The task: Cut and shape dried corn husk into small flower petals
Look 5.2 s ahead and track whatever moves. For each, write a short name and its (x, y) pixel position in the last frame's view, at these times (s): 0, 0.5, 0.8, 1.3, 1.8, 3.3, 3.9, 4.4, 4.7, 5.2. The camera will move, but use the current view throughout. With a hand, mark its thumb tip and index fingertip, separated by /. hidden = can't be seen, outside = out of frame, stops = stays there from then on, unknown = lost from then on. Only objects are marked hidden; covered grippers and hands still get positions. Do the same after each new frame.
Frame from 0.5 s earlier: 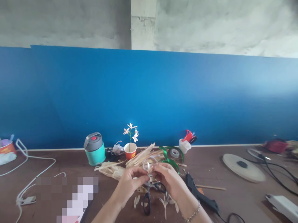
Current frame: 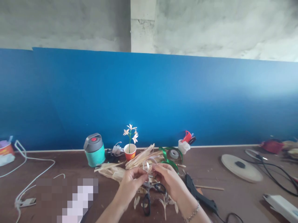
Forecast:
small corn husk flower: (148, 167) (147, 168) (146, 168) (146, 167) (148, 169) (148, 170) (145, 166) (141, 161) (139, 159) (136, 157)
black hot glue gun: (197, 194) (195, 194) (195, 190) (168, 184) (165, 186) (165, 187) (182, 179) (192, 189) (196, 194) (196, 194)
narrow corn husk petal: (136, 201) (136, 201) (136, 201) (136, 201) (136, 201) (136, 201) (136, 201) (136, 201) (136, 201) (134, 210)
left hand: (150, 174)/(148, 177) (151, 174)/(149, 179) (150, 175)/(149, 182) (149, 172)/(147, 180) (151, 174)/(150, 183) (151, 175)/(150, 182) (148, 174)/(147, 179) (144, 168)/(143, 173) (141, 166)/(140, 172) (139, 164)/(138, 168)
right hand: (151, 164)/(151, 171) (211, 197)/(199, 183) (208, 198)/(198, 186) (161, 187)/(164, 185) (159, 186)/(160, 192) (161, 187)/(161, 193) (190, 190)/(181, 176) (197, 190)/(190, 184) (140, 200)/(136, 203) (140, 202)/(134, 206)

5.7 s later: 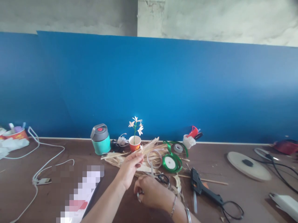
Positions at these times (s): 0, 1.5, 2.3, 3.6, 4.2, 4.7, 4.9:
small corn husk flower: (142, 148) (149, 156) (150, 156) (148, 154) (149, 155) (149, 155) (148, 153)
narrow corn husk petal: (139, 196) (152, 156) (152, 155) (153, 157) (152, 154) (152, 154) (150, 152)
left hand: (144, 156)/(143, 159) (149, 160)/(146, 166) (151, 161)/(148, 167) (148, 159)/(148, 162) (149, 160)/(149, 164) (149, 160)/(148, 162) (146, 158)/(146, 159)
right hand: (142, 196)/(135, 196) (155, 157)/(154, 158) (155, 158)/(154, 159) (153, 159)/(153, 158) (151, 159)/(153, 161) (151, 159)/(154, 160) (150, 157)/(151, 161)

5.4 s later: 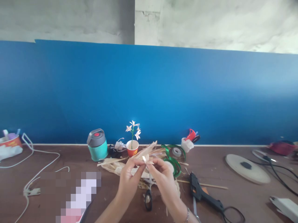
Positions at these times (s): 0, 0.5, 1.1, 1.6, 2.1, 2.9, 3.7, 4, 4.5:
small corn husk flower: (146, 160) (147, 161) (147, 161) (147, 161) (139, 154) stops
black-handled scissors: (151, 186) (151, 186) (151, 186) (151, 186) (151, 186) (156, 198) (155, 194) stops
oval corn husk petal: hidden hidden hidden hidden (147, 199) (147, 199) (147, 199) (146, 199) (146, 212)
left hand: (143, 165)/(144, 166) (143, 165)/(145, 167) (144, 165)/(145, 167) (143, 165)/(146, 167) (139, 160)/(139, 162) stops
right hand: (147, 162)/(147, 166) (147, 163)/(147, 166) (147, 163)/(147, 167) (147, 164)/(147, 168) (154, 186)/(148, 190) (152, 194)/(145, 194) (150, 190)/(144, 190) (151, 196)/(146, 198) (152, 183)/(147, 186)

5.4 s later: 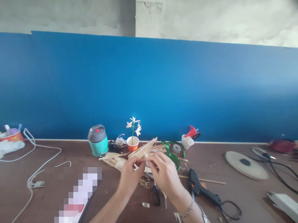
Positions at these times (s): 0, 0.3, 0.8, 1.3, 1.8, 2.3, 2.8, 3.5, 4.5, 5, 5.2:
small corn husk flower: (145, 155) (146, 157) (147, 157) (146, 157) (146, 156) (146, 156) (146, 156) (145, 159) (146, 160) (146, 162) (146, 164)
right hand: (151, 160)/(147, 163) (151, 160)/(147, 163) (151, 160)/(147, 162) (151, 160)/(146, 162) (151, 160)/(146, 162) (152, 160)/(147, 161) (151, 159)/(149, 162) (147, 162)/(149, 165) (148, 162)/(151, 167) (149, 164)/(150, 170) (149, 164)/(150, 170)

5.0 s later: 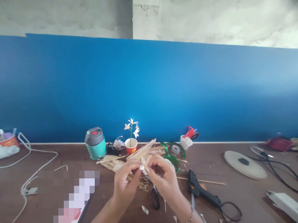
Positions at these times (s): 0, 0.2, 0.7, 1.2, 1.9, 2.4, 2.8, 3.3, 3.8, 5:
small corn husk flower: (144, 165) (144, 167) (143, 167) (145, 167) (142, 164) (142, 166) (142, 165) (145, 163) (149, 161) (146, 166)
left hand: (140, 168)/(143, 170) (140, 169)/(144, 171) (138, 169)/(142, 170) (140, 168)/(144, 169) (136, 168)/(140, 167) (137, 171)/(141, 169) (137, 170)/(141, 167) (147, 164)/(146, 169) (149, 168)/(148, 166) (145, 168)/(147, 170)
right hand: (146, 167)/(148, 172) (147, 167)/(148, 172) (147, 168)/(147, 171) (147, 167)/(148, 171) (146, 167)/(141, 167) (147, 170)/(140, 172) (146, 169)/(139, 172) (148, 158)/(146, 161) (149, 159)/(150, 161) (147, 166)/(146, 164)

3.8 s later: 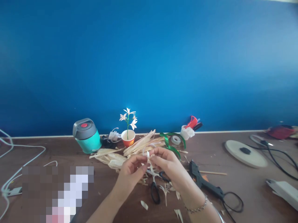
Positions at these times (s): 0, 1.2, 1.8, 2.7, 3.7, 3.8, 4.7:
small corn husk flower: (149, 157) (146, 162) (146, 163) (151, 170) (141, 157) stops
left hand: (149, 165)/(147, 162) (144, 164)/(147, 166) (143, 166)/(145, 169) (151, 173)/(151, 179) (139, 161)/(140, 163) stops
right hand: (149, 156)/(150, 157) (147, 163)/(145, 160) (147, 163)/(145, 159) (150, 169)/(155, 174) (144, 165)/(141, 170) (143, 166)/(140, 171) (144, 159)/(148, 165)

